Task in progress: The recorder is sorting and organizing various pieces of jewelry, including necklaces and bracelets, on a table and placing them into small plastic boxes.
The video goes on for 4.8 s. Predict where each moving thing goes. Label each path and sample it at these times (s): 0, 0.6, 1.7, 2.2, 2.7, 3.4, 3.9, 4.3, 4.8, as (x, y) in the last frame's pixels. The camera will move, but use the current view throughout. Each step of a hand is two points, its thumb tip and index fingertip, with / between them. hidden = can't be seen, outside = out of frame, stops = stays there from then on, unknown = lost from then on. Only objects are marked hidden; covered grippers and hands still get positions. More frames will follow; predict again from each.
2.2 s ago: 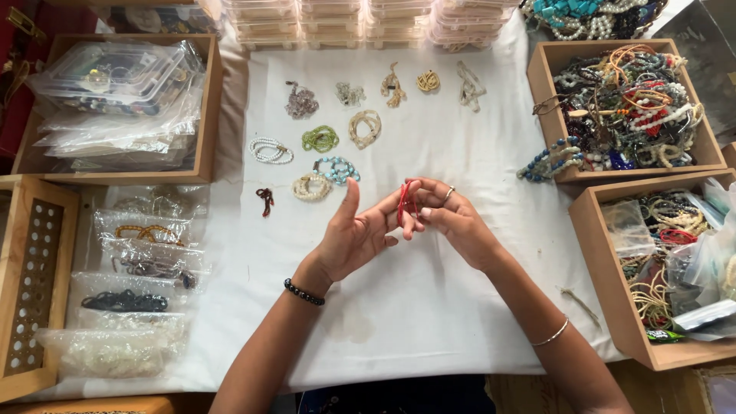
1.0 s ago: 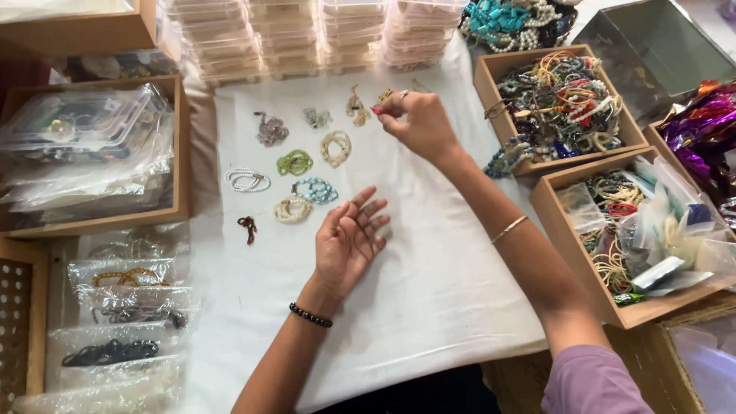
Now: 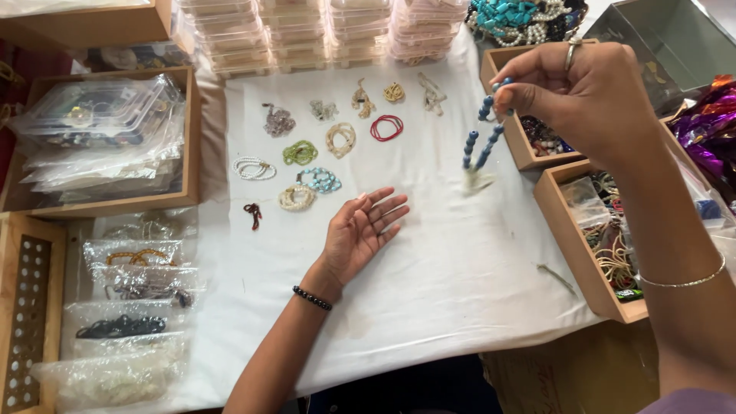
dark blue bead strand: (484, 129) (405, 191) (445, 180) (463, 194) (447, 196) (418, 218) (382, 182) (379, 171) (376, 174)
grey-green bead necklace: (476, 182) hidden (423, 190) (431, 175) (412, 254) (412, 254) (412, 254) (412, 254) (422, 234)
left hand: (363, 195)/(391, 189) (396, 228)/(397, 196) (449, 160)/(432, 153) (478, 165)/(440, 169) (449, 212)/(434, 184) (384, 193)/(422, 207) (392, 197)/(388, 173) (375, 194)/(373, 180) (412, 224)/(413, 237)
right hand: (500, 90)/(501, 79) (430, 158)/(428, 154) (429, 185)/(426, 176) (453, 164)/(450, 158) (468, 178)/(463, 152) (428, 213)/(425, 208) (432, 197)/(429, 193) (427, 209)/(422, 198) (443, 188)/(442, 182)

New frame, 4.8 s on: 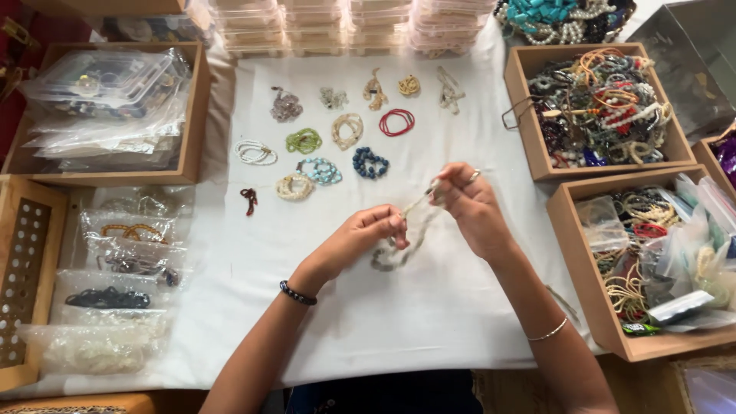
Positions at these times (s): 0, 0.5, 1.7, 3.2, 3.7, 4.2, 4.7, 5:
grey-green bead necklace: (408, 233) (426, 190) (385, 196) (389, 213) (421, 151) stops
orange strand with red tassel: (607, 87) (607, 87) (607, 87) (607, 87) (607, 87) (596, 65) (667, 63) (594, 115)
left hand: (400, 221)/(402, 234) (400, 225)/(407, 232) (323, 170)/(389, 171) (392, 223)/(402, 214) (378, 206)/(361, 179) (381, 211)/(390, 206) stops
right hand: (440, 185)/(440, 179) (481, 142)/(485, 130) (400, 210)/(397, 167) (399, 227)/(384, 193) (422, 163)/(417, 142) (578, 84)/(589, 83) (722, 23)/(721, 17) (678, 37)/(675, 38)

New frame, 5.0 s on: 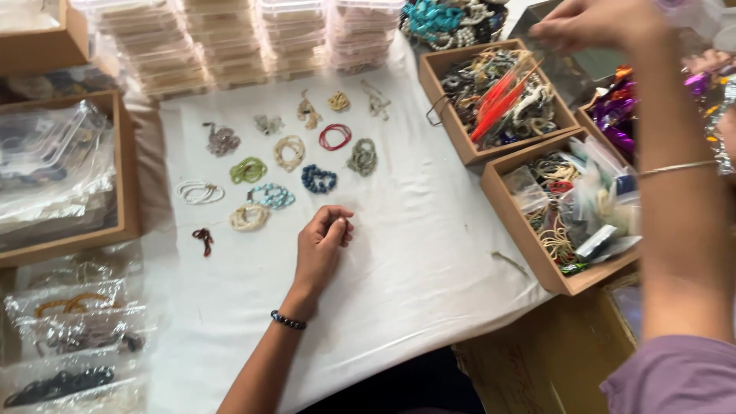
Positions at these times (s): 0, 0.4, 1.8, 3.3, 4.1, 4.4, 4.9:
cream bead strand with tassel: hidden hidden hidden (468, 145) (329, 203) (322, 203) (313, 201)
green chip bead strand: hidden hidden hidden hidden (345, 227) (346, 218) (420, 155)
orange strand with red tassel: (498, 100) (472, 127) (472, 127) hidden hidden hidden hidden
tangled bunch of bead necklaces: (500, 101) (492, 84) (485, 100) (480, 96) stops
left hand: (343, 219)/(351, 215) (344, 217)/(353, 214) (344, 216)/(353, 214) (345, 217)/(354, 214) (318, 195)/(351, 189) (321, 200)/(343, 201) (312, 194)/(331, 197)
right hand: (541, 30)/(540, 31) (510, 68)/(501, 61) (487, 92)/(498, 49) (482, 136)/(478, 126) (347, 198)/(341, 176) (377, 226)/(373, 219) (471, 139)/(457, 139)

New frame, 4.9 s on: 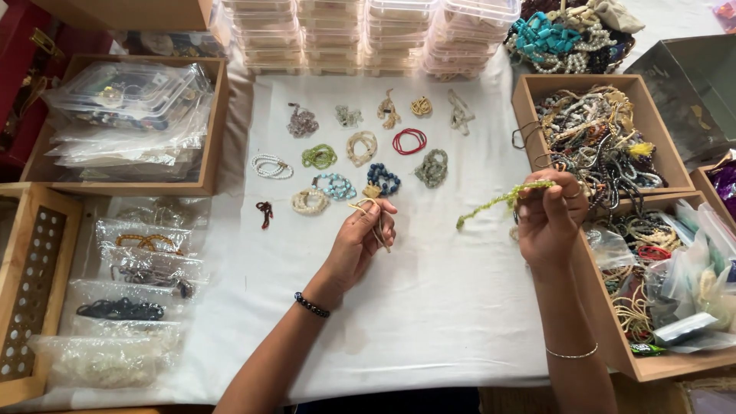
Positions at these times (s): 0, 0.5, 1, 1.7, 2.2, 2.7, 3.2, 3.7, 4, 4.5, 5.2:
cream bead strand with tassel: (373, 210) (407, 256) (427, 216) (428, 221) (405, 220) (401, 217) (417, 241) (395, 220) (408, 244) (410, 221) (410, 225)
green chip bead strand: (504, 199) (484, 220) stops
left hand: (373, 204)/(391, 210) (424, 281)/(418, 303) (384, 222)/(388, 232) (411, 236)/(407, 209) (411, 238)/(415, 229) (393, 215)/(391, 201) (409, 242)/(414, 236) (381, 217)/(386, 207) (390, 241)/(405, 232) (400, 224)/(406, 216) (403, 233)/(406, 208)
right hand: (561, 189)/(544, 184) (419, 269)/(401, 252) (471, 210)/(466, 200) (437, 231)/(439, 196) (415, 237)/(425, 222) (407, 239)/(403, 225) (423, 227)/(421, 221) (406, 247)/(398, 233) (430, 237)/(419, 232) (415, 232)/(409, 231) (409, 235)/(397, 234)

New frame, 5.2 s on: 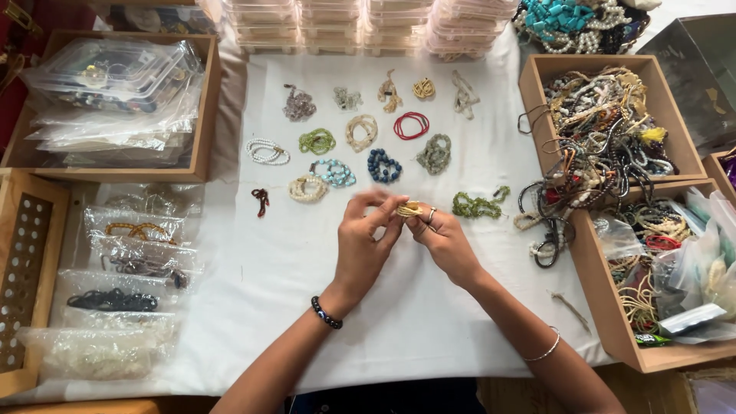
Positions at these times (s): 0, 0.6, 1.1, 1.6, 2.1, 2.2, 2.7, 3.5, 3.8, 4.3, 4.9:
cream bead strand with tassel: (409, 209) (412, 231) (402, 223) (387, 210) (398, 211) (397, 211) (406, 157) (405, 84) (404, 67) (402, 68) (426, 69)
left hand: (401, 218)/(406, 192) (395, 233)/(406, 217) (391, 229)/(397, 214) (373, 216)/(379, 200) (388, 222)/(392, 195) (388, 223)/(393, 198) (389, 167)/(388, 143) (399, 62)/(393, 69) (396, 63)/(385, 62) (379, 53)/(376, 49) (478, 201)/(478, 173)
right hand: (408, 219)/(395, 219) (417, 230)/(417, 222) (413, 213)/(400, 210) (395, 221)/(390, 203) (402, 216)/(388, 209) (403, 215)/(389, 210) (377, 236)/(370, 212) (359, 273)/(349, 258) (361, 271)/(352, 257) (360, 272)/(359, 261) (369, 269)/(357, 254)

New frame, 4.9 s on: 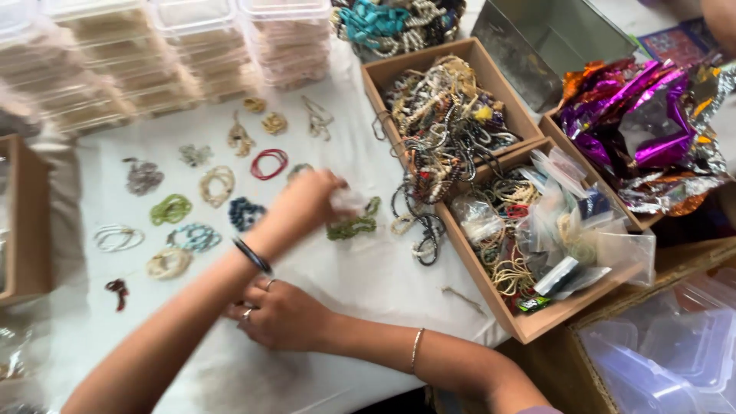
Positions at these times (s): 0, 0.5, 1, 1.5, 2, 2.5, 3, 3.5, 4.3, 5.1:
green chip bead strand: (353, 224) (310, 248) (287, 218) (302, 260) (313, 248) (302, 245) (296, 240) (294, 241) (261, 238) (339, 131)
left hand: (350, 215)/(343, 187) (242, 254)/(247, 252) (138, 259)/(164, 258) (249, 287)/(234, 288) (302, 263)/(297, 248) (281, 257)/(286, 249) (273, 255)/(276, 247) (269, 251)/(276, 248) (209, 244)/(215, 245) (291, 277)/(289, 260)
right hand: (244, 324)/(226, 313) (320, 215)/(307, 208) (367, 193)/(362, 191) (336, 239)/(330, 223) (311, 244)/(309, 243) (294, 259)/(296, 243) (293, 263)/(289, 244) (303, 242)/(303, 231) (365, 185)/(352, 190) (310, 127)/(307, 124)

